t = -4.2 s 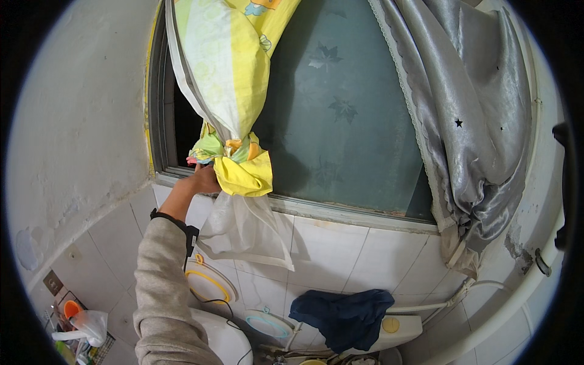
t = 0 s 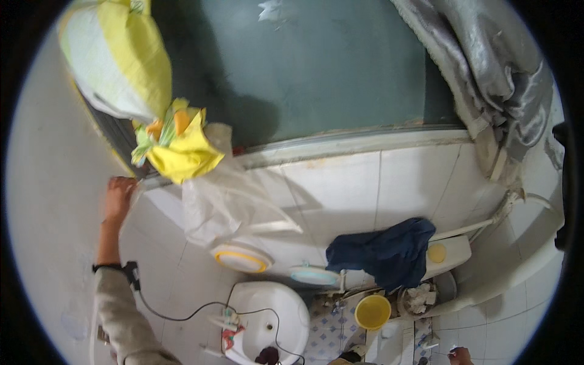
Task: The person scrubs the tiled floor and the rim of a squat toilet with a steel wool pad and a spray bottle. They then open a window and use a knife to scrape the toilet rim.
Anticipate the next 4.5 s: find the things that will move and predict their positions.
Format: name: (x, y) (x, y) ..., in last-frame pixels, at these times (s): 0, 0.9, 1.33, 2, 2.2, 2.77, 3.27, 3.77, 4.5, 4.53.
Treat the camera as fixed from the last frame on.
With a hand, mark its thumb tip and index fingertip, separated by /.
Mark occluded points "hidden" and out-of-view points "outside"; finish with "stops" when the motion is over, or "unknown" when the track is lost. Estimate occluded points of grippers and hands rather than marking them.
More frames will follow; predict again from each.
metal knife: hidden hidden hidden (134, 199) (195, 247) (414, 326) hidden hidden (352, 358) (352, 358)
left hand: (132, 187)/(132, 181) (179, 166)/(184, 161) (174, 170)/(179, 157) (113, 201)/(108, 193) (197, 280)/(177, 264) (270, 312)/(275, 312) (319, 332)/(326, 335) (372, 351)/(377, 351) (366, 351)/(370, 350) (366, 351)/(370, 350)

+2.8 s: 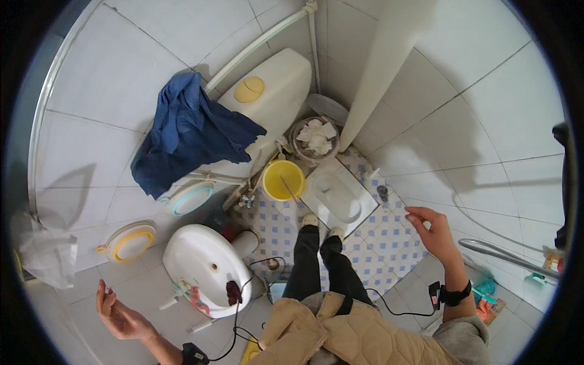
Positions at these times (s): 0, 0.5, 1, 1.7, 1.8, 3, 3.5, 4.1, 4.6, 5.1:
metal knife: (288, 189) hidden hidden (316, 229) (316, 229) (322, 226) (325, 228) (330, 225) (334, 208) (345, 201)
left hand: (107, 296)/(110, 293) (175, 273)/(182, 272) (285, 235)/(289, 232) (313, 219)/(317, 215) (312, 219)/(316, 216) (312, 214)/(315, 211) (314, 212)/(316, 210) (319, 215)/(321, 213) (334, 213)/(334, 216) (339, 208)/(339, 213)
right hand: (411, 220)/(408, 211) (420, 245)/(419, 239) (365, 259)/(364, 260) (319, 238)/(320, 237) (318, 239)/(319, 238) (322, 224)/(329, 212) (331, 227)/(332, 219) (334, 224)/(335, 222) (344, 201)/(341, 202) (346, 197)/(343, 198)

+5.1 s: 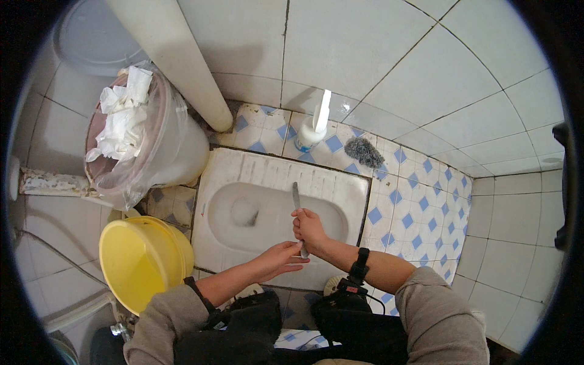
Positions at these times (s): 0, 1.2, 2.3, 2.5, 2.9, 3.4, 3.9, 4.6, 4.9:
metal knife: (299, 217) (309, 207) (303, 220) (303, 206) (283, 201) (281, 203) (452, 274) (274, 199) (261, 212)
left hand: (297, 242)/(303, 248) (310, 229)/(311, 239) (310, 237)/(311, 247) (306, 229)/(310, 235) (286, 225)/(289, 232) (284, 226)/(288, 233) (252, 258)/(256, 255) (263, 218)/(276, 221) (260, 224)/(273, 241)
right hand: (297, 209)/(292, 215) (308, 199)/(303, 206) (302, 203)/(297, 212) (299, 198)/(295, 205) (282, 192)/(277, 200) (279, 189)/(275, 200) (449, 280)/(451, 282) (273, 188)/(269, 197) (259, 197)/(256, 206)

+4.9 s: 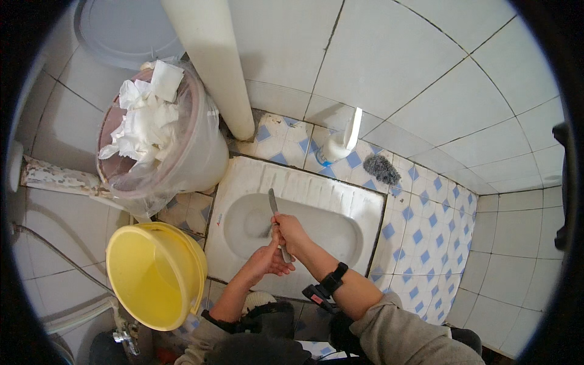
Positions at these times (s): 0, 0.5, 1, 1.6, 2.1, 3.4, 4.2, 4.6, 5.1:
metal knife: (278, 224) (272, 206) (259, 214) (260, 203) (285, 203) (315, 207) (321, 206) (315, 208) (301, 203)
left hand: (278, 236)/(289, 253) (271, 233)/(272, 251) (262, 244)/(261, 262) (260, 233)/(261, 250) (283, 229)/(285, 247) (307, 233)/(302, 252) (308, 234)/(302, 253) (305, 236)/(301, 254) (299, 231)/(302, 244)
right hand: (277, 209)/(273, 218) (270, 201)/(267, 206) (259, 206)/(255, 215) (260, 196)/(255, 204) (283, 197)/(279, 204) (314, 201)/(306, 212) (311, 202)/(304, 210) (306, 202)/(302, 210) (299, 196)/(294, 207)

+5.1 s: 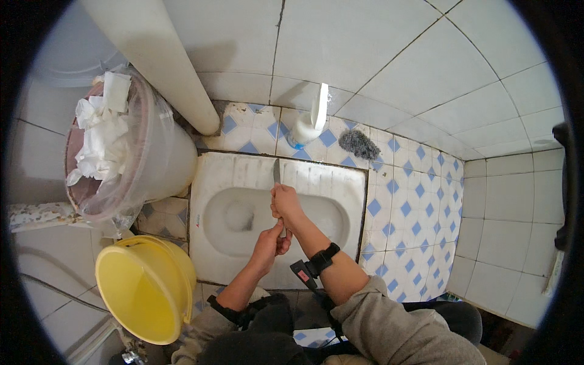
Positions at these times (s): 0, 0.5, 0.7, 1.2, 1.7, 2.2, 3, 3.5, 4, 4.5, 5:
metal knife: (278, 191) (276, 190) (276, 191) (284, 190) (256, 189) (255, 189) (265, 188) (249, 191) (248, 188) (255, 187) (238, 187)
left hand: (281, 220)/(286, 234) (272, 210)/(275, 219) (269, 211)/(271, 218) (274, 209)/(278, 216) (258, 209)/(265, 216) (256, 209)/(260, 217) (256, 208)/(261, 217) (252, 211)/(257, 217) (248, 208)/(254, 216) (250, 210)/(256, 219) (243, 209)/(248, 217)
right hand: (276, 183)/(272, 195) (272, 191)/(273, 196) (271, 190)/(271, 196) (274, 189)/(272, 196) (257, 187)/(258, 197) (256, 185)/(256, 197) (257, 184)/(256, 196) (250, 186)/(251, 195) (247, 182)/(248, 193) (249, 185)/(251, 196) (239, 184)/(243, 196)

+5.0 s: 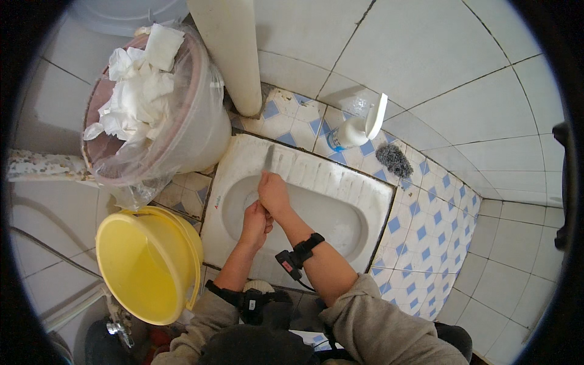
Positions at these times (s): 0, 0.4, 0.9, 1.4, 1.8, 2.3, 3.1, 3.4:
metal knife: (266, 176) (270, 177) (286, 182) (272, 178) (272, 177) (284, 179) (266, 175) (266, 177)
left hand: (266, 199)/(270, 208) (268, 197)/(274, 209) (271, 197)/(280, 205) (269, 197)/(275, 197) (272, 198)/(277, 200) (275, 201)/(280, 202) (264, 198)/(267, 202) (267, 208)/(271, 209)
right hand: (267, 172)/(267, 186) (271, 171)/(269, 185) (277, 184)/(267, 195) (269, 183)/(265, 189) (271, 180)/(266, 191) (274, 179)/(268, 191) (260, 175)/(257, 186) (260, 185)/(258, 196)

